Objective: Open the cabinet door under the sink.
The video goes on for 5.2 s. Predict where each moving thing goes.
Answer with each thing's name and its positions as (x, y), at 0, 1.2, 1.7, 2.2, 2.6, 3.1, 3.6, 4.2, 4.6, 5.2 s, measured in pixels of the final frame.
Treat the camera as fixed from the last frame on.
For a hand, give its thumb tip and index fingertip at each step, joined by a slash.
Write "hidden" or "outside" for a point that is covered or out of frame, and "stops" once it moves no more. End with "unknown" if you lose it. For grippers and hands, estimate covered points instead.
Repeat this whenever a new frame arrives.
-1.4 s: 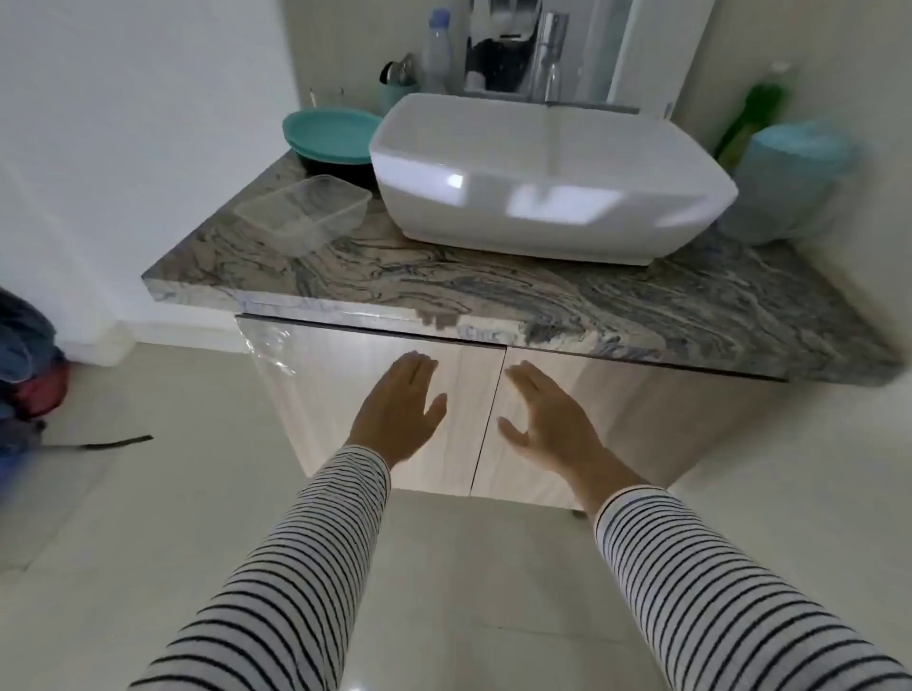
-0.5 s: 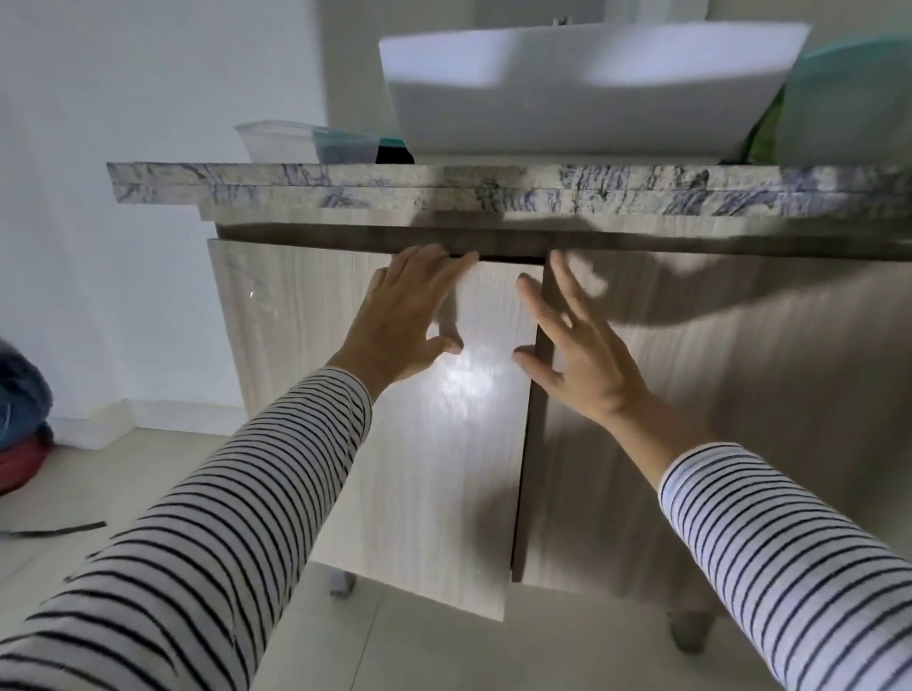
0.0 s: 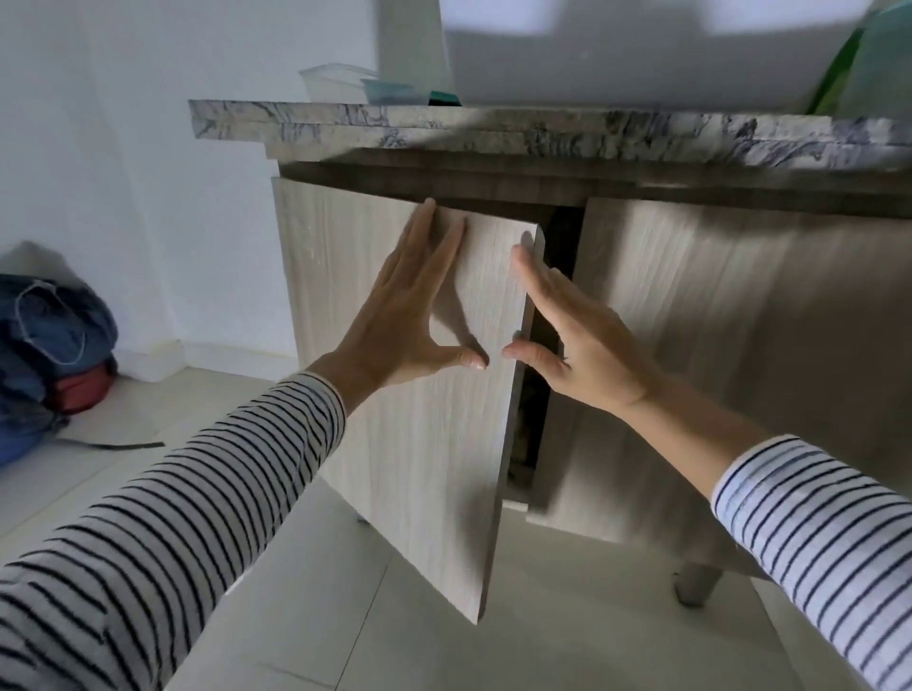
light wood cabinet door: (402, 392) (215, 402) (226, 378) stops
light wood cabinet door: (720, 378) (720, 378) (720, 378) (720, 378) (727, 398) (717, 402) (723, 457) outside outside outside
left hand: (493, 358)/(451, 220) outside outside (396, 390)/(368, 297) (561, 408)/(560, 303) (574, 385)/(578, 297) (620, 494)/(613, 372) outside outside outside
right hand: (500, 341)/(520, 248) outside (148, 398)/(146, 325) (466, 335)/(458, 282) (595, 281)/(582, 231) (600, 277)/(593, 214) (640, 304)/(697, 213) outside unknown

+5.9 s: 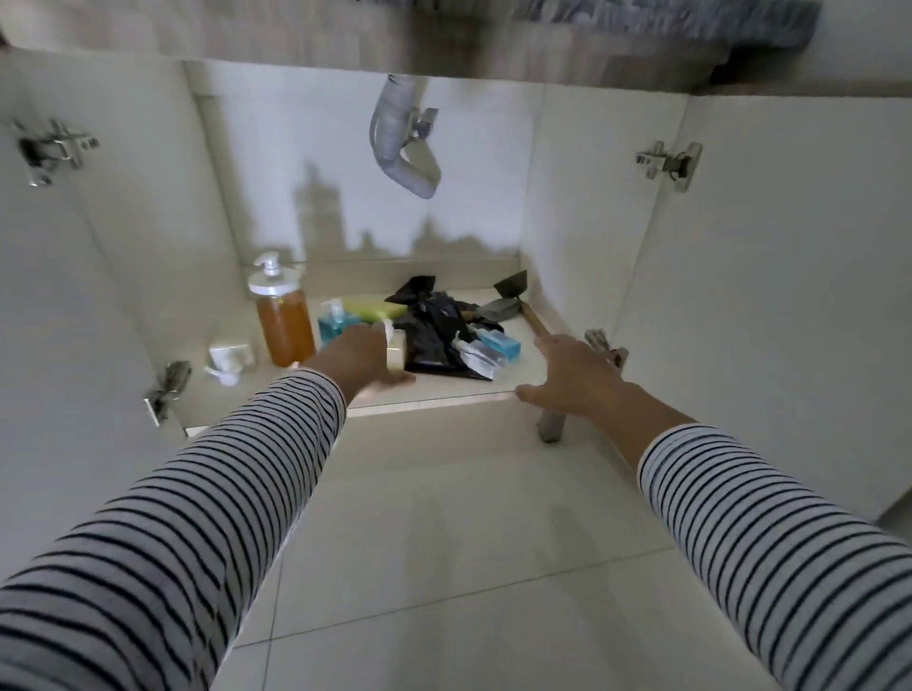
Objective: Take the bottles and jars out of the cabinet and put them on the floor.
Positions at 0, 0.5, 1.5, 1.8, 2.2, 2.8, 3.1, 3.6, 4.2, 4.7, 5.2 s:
large amber pump bottle: (282, 316) (282, 316) (284, 313) (283, 308) (261, 330) (222, 436) (236, 485) (228, 500) (231, 493) stops
left hand: (418, 372)/(383, 328) (252, 355)/(221, 297) (288, 323)/(252, 263) (285, 319)/(251, 262) (263, 340)/(209, 276) (223, 460)/(163, 400) (233, 507)/(185, 453) (227, 530)/(178, 477) (211, 453)/(190, 441) (251, 369)/(212, 347) (239, 383)/(222, 350)
right hand: (511, 388)/(532, 339) (328, 320)/(329, 269) (288, 316)/(273, 251) (286, 314)/(266, 253) (267, 337)/(242, 262) (232, 453)/(198, 378) (239, 497)/(214, 430) (232, 514)/(206, 453) (237, 425)/(219, 412) (257, 361)/(217, 331) (252, 372)/(199, 343)

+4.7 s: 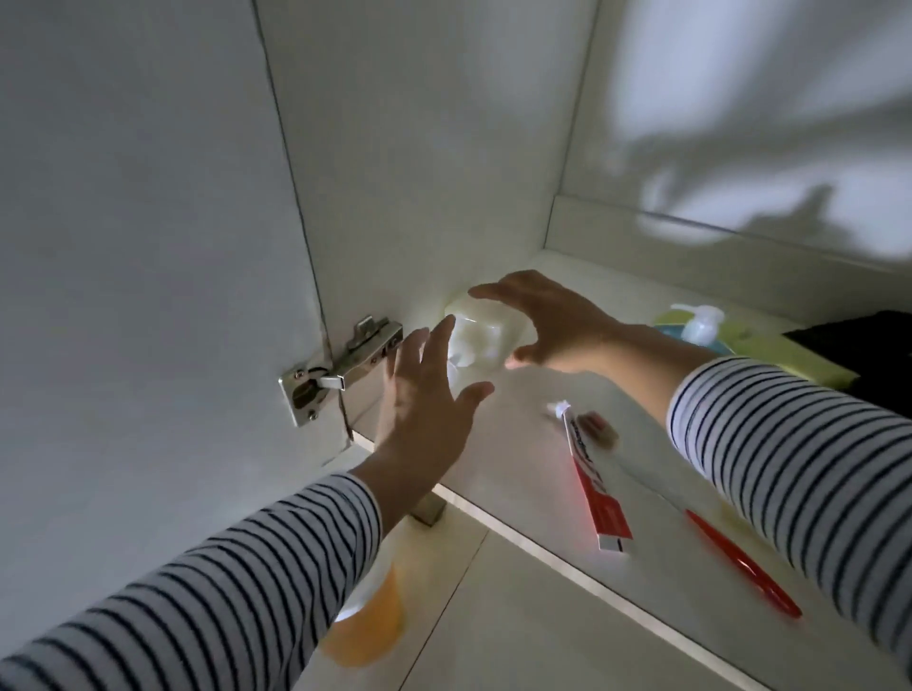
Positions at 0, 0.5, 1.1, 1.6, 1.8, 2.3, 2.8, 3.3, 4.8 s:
white square pump bottle: (484, 331) (479, 338) (506, 345) (466, 366) (398, 486) outside outside outside hidden
blue square pump bottle: (695, 336) (695, 336) (695, 336) (695, 336) (695, 336) (695, 336) (695, 336) (695, 336) (693, 369)
yellow square pump bottle: (786, 505) (786, 505) (786, 505) (786, 505) (786, 505) (786, 505) hidden hidden (780, 486)
left hand: (486, 378)/(447, 312) (460, 388)/(460, 322) (455, 310)/(450, 228) (466, 380)/(388, 192) (386, 526)/(303, 292) outside outside/(194, 660) outside/(203, 665) (693, 387)/(729, 295)
right hand: (505, 363)/(469, 286) (489, 378)/(437, 296) (495, 363)/(470, 284) (453, 377)/(456, 246) (400, 508)/(383, 334) outside/(172, 677) outside/(238, 643) outside/(268, 651) (790, 537)/(849, 428)

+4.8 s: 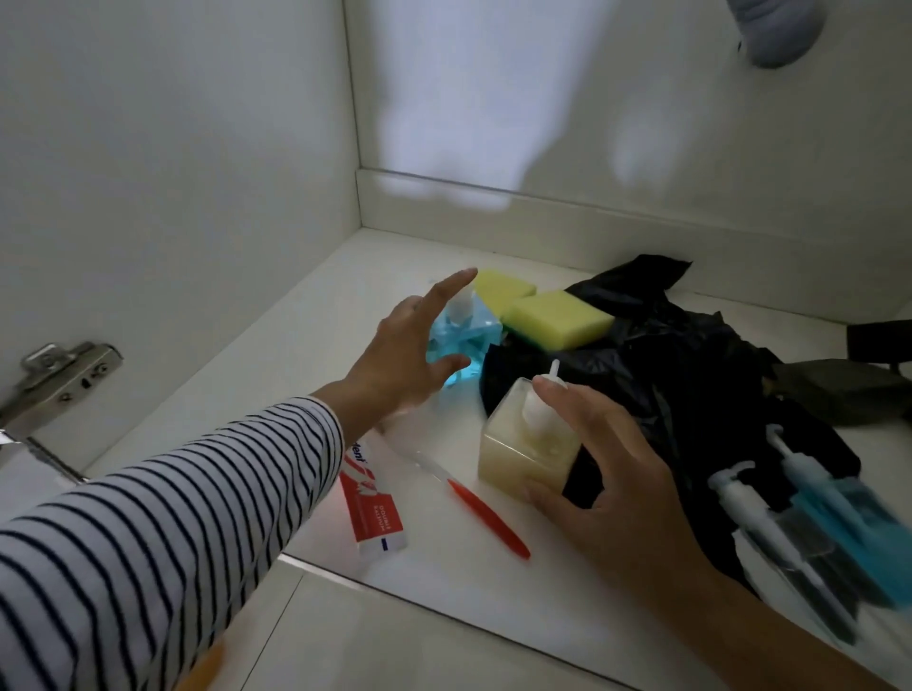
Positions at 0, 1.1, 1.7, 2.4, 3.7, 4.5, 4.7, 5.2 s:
blue square pump bottle: (462, 339) outside outside outside hidden outside stops
yellow square pump bottle: (530, 439) outside outside outside hidden outside stops
red and white toothpaste tube: (368, 496) (368, 496) hidden hidden (344, 503) outside outside outside
red-handled toothbrush: (456, 484) (456, 484) hidden hidden (427, 490) outside outside outside
right hand: (521, 489)/(533, 384) outside outside outside (422, 468)/(406, 419) outside outside outside

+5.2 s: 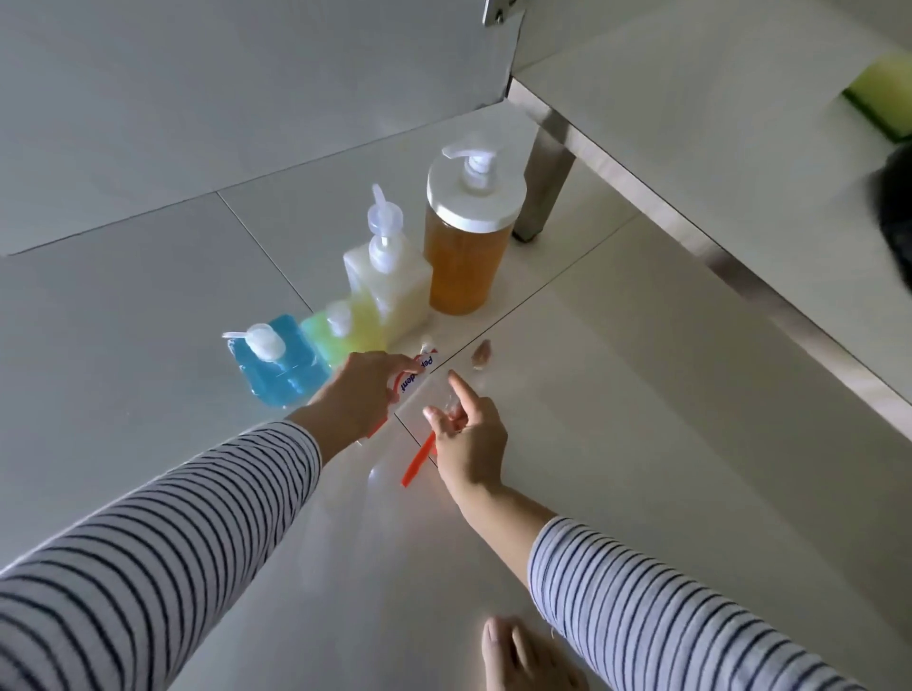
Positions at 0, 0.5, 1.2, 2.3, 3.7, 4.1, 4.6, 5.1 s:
red and white toothpaste tube: (403, 385) (416, 367) (392, 394) stops
small clear pump bottle: outside outside outside outside (223, 512) (193, 482) (175, 447) (176, 451)
small light blue pump bottle: outside outside outside outside (318, 472) (293, 477) (255, 431) (260, 431)
left hand: (387, 387)/(420, 363) (407, 374)/(427, 349) (803, 352)/(817, 277) outside (266, 563)/(217, 475) (223, 497)/(161, 446) (208, 463)/(115, 396) (208, 470)/(112, 400)
right hand: (432, 404)/(454, 370) (438, 390)/(474, 350) outside outside (283, 503)/(260, 379) (264, 497)/(233, 413) (246, 457)/(198, 390) (251, 456)/(206, 384)

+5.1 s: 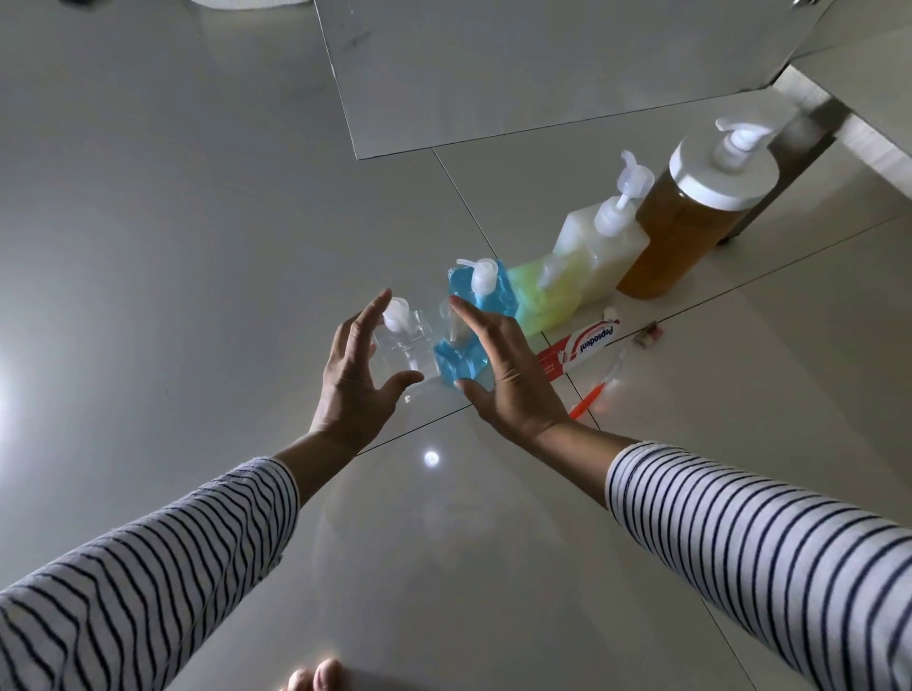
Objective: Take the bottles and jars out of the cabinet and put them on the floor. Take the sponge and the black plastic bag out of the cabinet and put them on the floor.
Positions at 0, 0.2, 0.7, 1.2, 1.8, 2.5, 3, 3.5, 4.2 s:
small clear pump bottle: (405, 349) (427, 355) stops
yellow and green sponge: outside outside outside outside outside outside outside (700, 322) (697, 313)
yellow and green sponge: outside outside outside outside outside outside outside (773, 389) (729, 372)
left hand: (422, 372)/(382, 291) (425, 373)/(386, 287) (691, 269)/(674, 230) outside outside outside outside (703, 364)/(710, 318) (700, 353)/(692, 320)
right hand: (459, 370)/(456, 294) (471, 369)/(469, 284) (771, 260)/(778, 204) outside outside outside outside (774, 434)/(801, 355) (715, 401)/(756, 345)

